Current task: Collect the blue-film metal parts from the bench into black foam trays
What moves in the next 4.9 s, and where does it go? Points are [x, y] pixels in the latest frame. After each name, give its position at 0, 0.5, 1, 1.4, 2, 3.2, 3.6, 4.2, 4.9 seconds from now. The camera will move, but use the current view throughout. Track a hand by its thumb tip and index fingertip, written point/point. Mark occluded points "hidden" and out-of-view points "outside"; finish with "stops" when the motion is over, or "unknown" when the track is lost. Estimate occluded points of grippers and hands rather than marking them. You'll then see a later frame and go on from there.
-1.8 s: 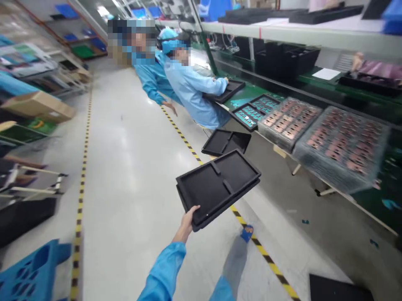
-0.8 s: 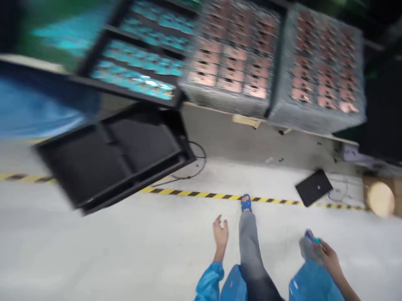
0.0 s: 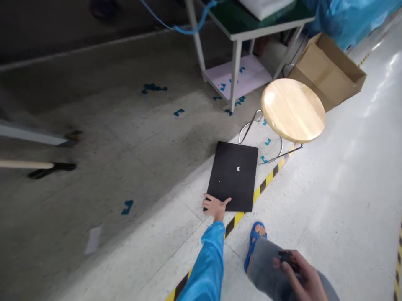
black foam tray: [234, 176] [249, 213] hidden hidden outside outside outside outside outside
blue-film metal part: [286, 258] outside hidden outside outside outside outside outside outside
left hand: [228, 195]/[209, 196] [230, 276]/[221, 271] unknown

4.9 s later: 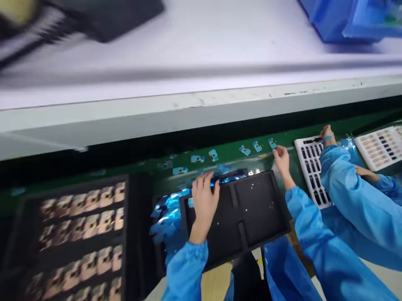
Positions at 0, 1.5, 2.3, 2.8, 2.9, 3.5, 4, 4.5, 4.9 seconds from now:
blue-film metal part: [272, 143] [262, 183] [266, 183] [261, 180] [263, 185] [262, 181] stops
blue-film metal part: [257, 146] [257, 188] [261, 187] [266, 184] [268, 186] [267, 195] [264, 189] stops
blue-film metal part: [214, 155] [247, 189] [245, 188] [246, 186] [246, 187] [239, 189] [244, 188] stops
blue-film metal part: [245, 150] [245, 150] [245, 150] [245, 150] [245, 150] [245, 150] [245, 150] [267, 144] [228, 140]
left hand: [214, 183]/[213, 172] [243, 197]/[250, 190] [245, 193]/[244, 182] [243, 193]/[250, 184] [244, 193]/[250, 185] [258, 189]/[257, 183] [243, 173]/[246, 169] [225, 156]/[229, 155] [196, 164]/[200, 159]
right hand: [270, 152]/[272, 150] [261, 186]/[264, 188] [264, 186]/[267, 189] [265, 183]/[266, 186] [268, 187]/[266, 189] [267, 198]/[267, 198] [272, 191]/[271, 189] [269, 149]/[268, 144] [231, 145]/[229, 143]

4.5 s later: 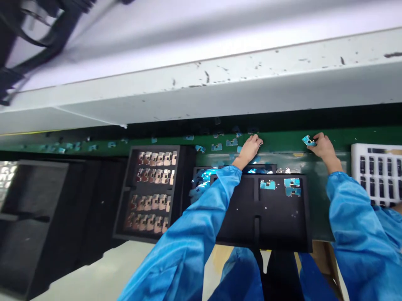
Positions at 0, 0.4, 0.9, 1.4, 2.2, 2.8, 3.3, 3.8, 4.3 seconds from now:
blue-film metal part: [309, 141] [263, 129] [262, 133] [273, 200] [296, 209] [293, 208] [293, 205] stops
blue-film metal part: hidden [235, 142] [239, 143] [247, 171] [275, 198] [274, 200] [274, 199] [278, 202] [283, 205]
blue-film metal part: hidden hidden hidden hidden [271, 209] [259, 205] [279, 217] [289, 228] [294, 215]
left hand: [257, 145]/[261, 145] [229, 147]/[234, 143] [236, 147]/[236, 144] [243, 171]/[242, 171] [274, 207]/[275, 210] [266, 204]/[266, 206] [277, 217]/[278, 218] [279, 200]/[292, 198] [285, 203]/[290, 201]
right hand: [309, 148]/[310, 142] [265, 135]/[264, 133] [260, 134]/[261, 133] [273, 204]/[273, 201] [291, 212]/[291, 214] [289, 208]/[285, 213] [283, 220]/[284, 211] [287, 228]/[287, 231] [285, 212]/[288, 226]

